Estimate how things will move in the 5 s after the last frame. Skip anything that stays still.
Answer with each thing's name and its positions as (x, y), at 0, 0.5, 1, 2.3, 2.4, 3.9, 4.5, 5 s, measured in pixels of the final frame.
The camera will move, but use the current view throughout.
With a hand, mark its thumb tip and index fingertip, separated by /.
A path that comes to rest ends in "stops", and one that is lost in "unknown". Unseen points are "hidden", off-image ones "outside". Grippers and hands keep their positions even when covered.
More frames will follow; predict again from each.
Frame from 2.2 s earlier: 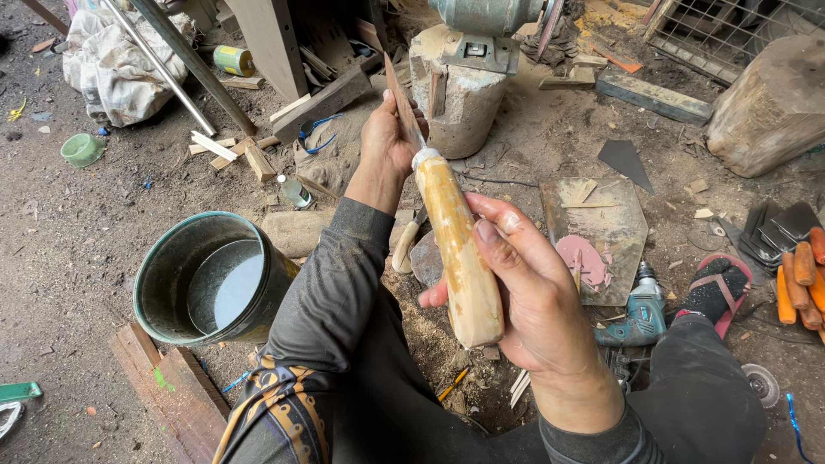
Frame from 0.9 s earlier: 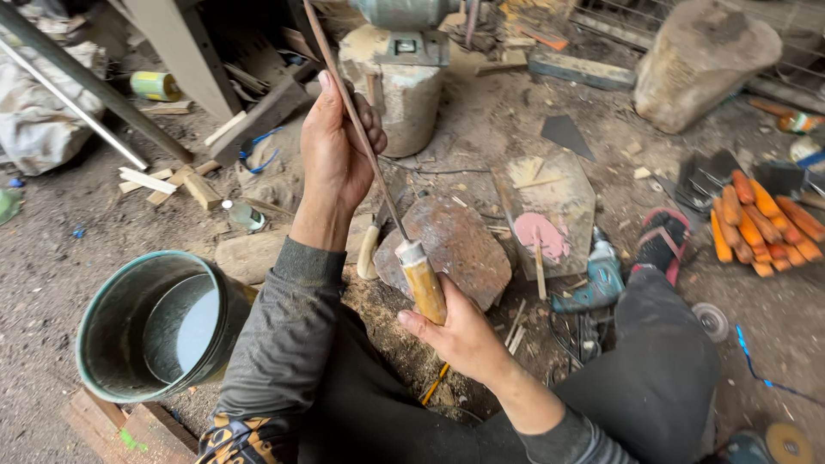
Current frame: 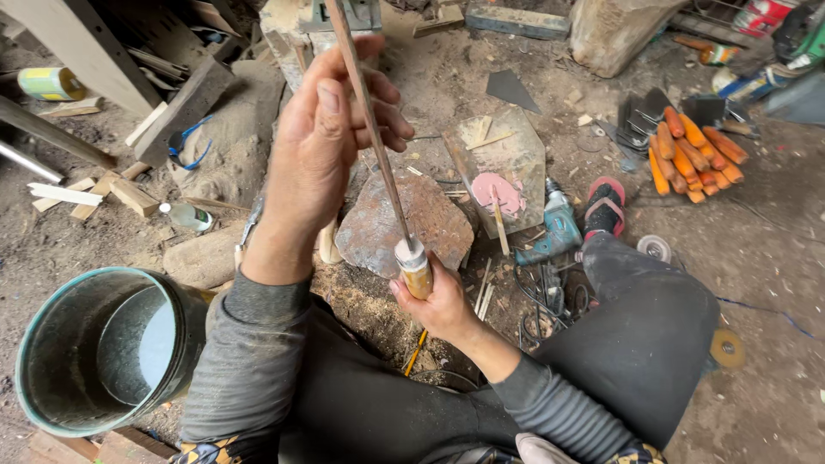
rusty machete with yellowish wooden handle: (379, 148) (359, 54) outside outside outside outside outside outside
left hand: (326, 89)/(372, 46) (327, 114)/(338, 116) (408, 148)/(393, 143) outside outside outside outside outside
right hand: (394, 286)/(402, 269) (393, 166)/(404, 141) outside outside outside outside outside outside

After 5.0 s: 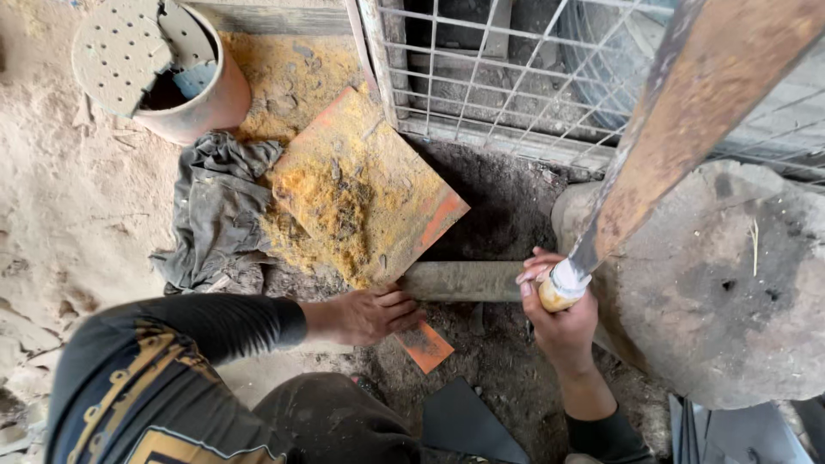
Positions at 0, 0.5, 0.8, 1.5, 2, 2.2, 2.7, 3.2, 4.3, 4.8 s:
rusty machete with yellowish wooden handle: (644, 174) (595, 151) (625, 176) (712, 262) (759, 252) (724, 235) (652, 166) (538, 169) (496, 181) (434, 101)
orange L-shaped board: (367, 200) (199, 226) (222, 248) (456, 276) (449, 271) (449, 271) (449, 271) (448, 256) (425, 244) (406, 239)
long grey wooden block: (464, 281) (464, 281) (464, 281) (464, 281) (473, 360) (469, 362) (478, 407) (426, 391) stops
left hand: (394, 328)/(433, 313) (172, 219)/(210, 212) outside/(28, 248) (361, 267)/(366, 263) (396, 373)/(385, 313) (392, 373)/(387, 311) (428, 379)/(427, 316) (380, 288)/(384, 260) (361, 288)/(338, 254) (432, 105)/(418, 60)
right hand: (526, 283)/(530, 279) (500, 262)/(503, 257) (502, 274)/(505, 269) (560, 338)/(562, 336) (583, 308)/(589, 304) (561, 301)/(572, 298) (506, 273)/(517, 268) (458, 261)/(464, 259) (439, 277)/(444, 271) (409, 212)/(421, 201)

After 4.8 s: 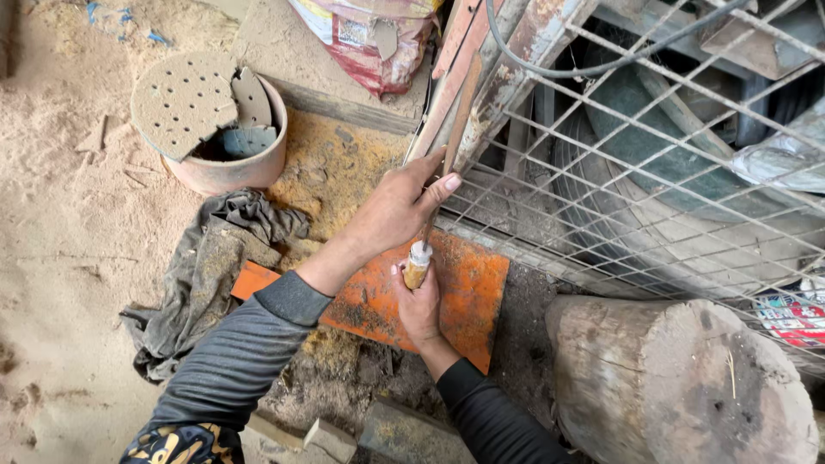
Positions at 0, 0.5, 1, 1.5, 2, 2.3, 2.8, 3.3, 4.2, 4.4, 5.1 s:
rusty machete with yellowish wooden handle: (442, 180) (424, 128) (430, 127) (427, 122) (427, 119) (430, 121) (431, 123) (423, 125) (436, 128) (432, 125) (420, 130)
left hand: (458, 181)/(444, 148) (437, 129)/(427, 101) (440, 131)/(430, 98) (443, 121)/(430, 88) (445, 120)/(433, 84) (446, 122)/(435, 84) (446, 124)/(434, 88) (448, 125)/(437, 90) (443, 131)/(431, 100) (439, 128)/(433, 95) (444, 140)/(418, 89)
right hand: (394, 269)/(407, 261) (382, 222)/(402, 208) (385, 222)/(408, 202) (389, 215)/(413, 193) (390, 210)/(412, 191) (395, 217)/(417, 190) (421, 209)/(420, 176) (431, 214)/(430, 179) (411, 226)/(419, 201) (409, 220)/(418, 200) (402, 224)/(415, 200)

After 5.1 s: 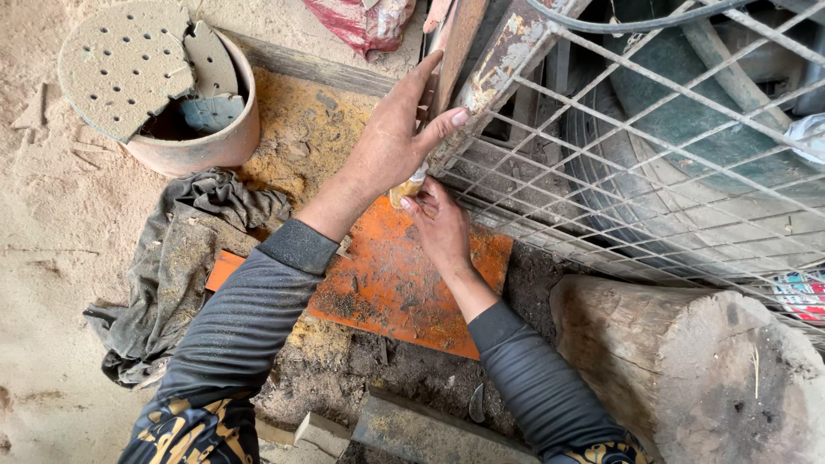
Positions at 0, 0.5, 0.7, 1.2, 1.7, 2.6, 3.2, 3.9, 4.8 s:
left hand: (464, 118)/(438, 51) (450, 114)/(420, 54) (448, 119)/(416, 62) (448, 139)/(412, 84) (310, 398)/(281, 360) outside outside outside unknown
right hand: (403, 204)/(418, 177) (408, 207)/(422, 184) (415, 215)/(420, 202) (418, 236)/(424, 223) (530, 429)/outside outside outside outside unknown

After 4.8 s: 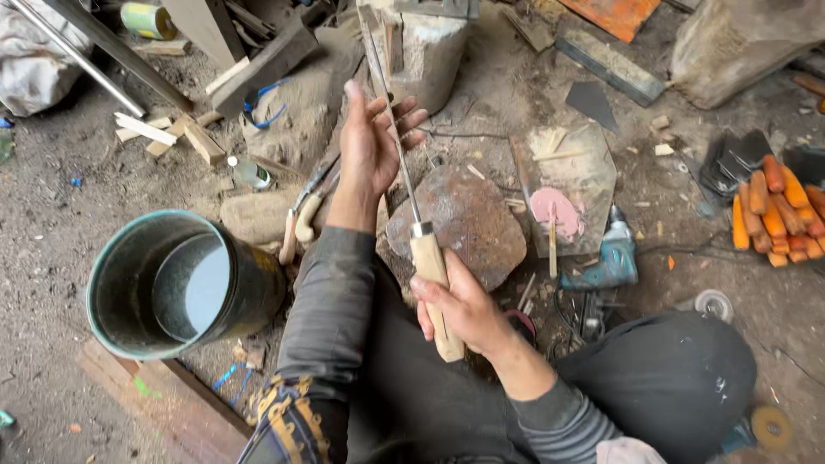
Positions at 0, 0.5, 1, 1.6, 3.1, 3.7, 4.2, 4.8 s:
long steel blade with pointed tang: (393, 122) (395, 133) (398, 130) (402, 112) (347, 132) (347, 132) (282, 131) (421, 218)
pale wooden handle with metal ferrule: (436, 290) (459, 296) (454, 284) (466, 279) (419, 263) (432, 294) (487, 315) (506, 283)
left hand: (355, 88)/(388, 102) (380, 119)/(398, 136) (381, 115)/(394, 123) (380, 125)/(405, 138) (336, 119)/(350, 128) (307, 93)/(348, 120) (263, 101)/(280, 86) (404, 199)/(402, 203)
right hand: (418, 277)/(412, 258) (476, 276)/(407, 280) (485, 264)/(407, 275) (510, 259)/(429, 276) (434, 269)/(388, 289) (420, 296)/(403, 293) (468, 322)/(471, 296) (490, 300)/(506, 273)

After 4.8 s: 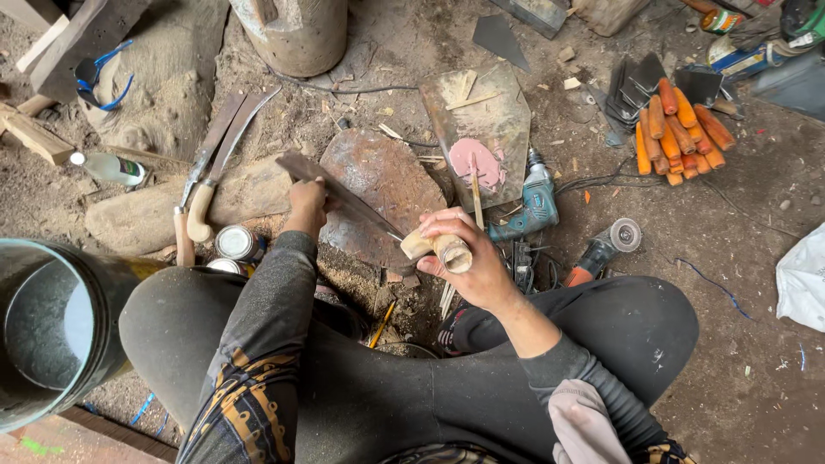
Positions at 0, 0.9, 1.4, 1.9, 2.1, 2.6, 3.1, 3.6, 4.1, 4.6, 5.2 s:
pale wooden handle with metal ferrule: (436, 247) (311, 196) (311, 186) (246, 144) (236, 163) (262, 167) (280, 166) (310, 154) (313, 163) (358, 185) (375, 190)
glass sheet with pink putty: (480, 133) (480, 133) (488, 120) (431, 128) (395, 157) (397, 172) stops
wooden putty stick: (476, 193) (476, 193) (496, 177) (459, 220) (429, 244) (421, 250) (425, 243) (443, 244) (451, 234) (445, 204) (435, 208)
left hand: (318, 178)/(318, 183) (329, 190)/(323, 199) (330, 177)/(325, 185) (271, 133)/(266, 141) (263, 149)/(257, 157) (292, 164)/(279, 169) (312, 169)/(296, 174) (340, 164)/(316, 154) (332, 169)/(310, 163) (376, 199)/(360, 177) (391, 206)/(375, 180)
right hand: (416, 269)/(427, 238) (493, 186)/(491, 192) (517, 172)/(512, 171) (485, 217)/(478, 212) (455, 237)/(450, 228) (423, 268)/(442, 273) (426, 267)/(433, 260) (454, 265)/(455, 260) (462, 246)/(461, 248) (468, 221)/(464, 225) (459, 223)/(455, 230)

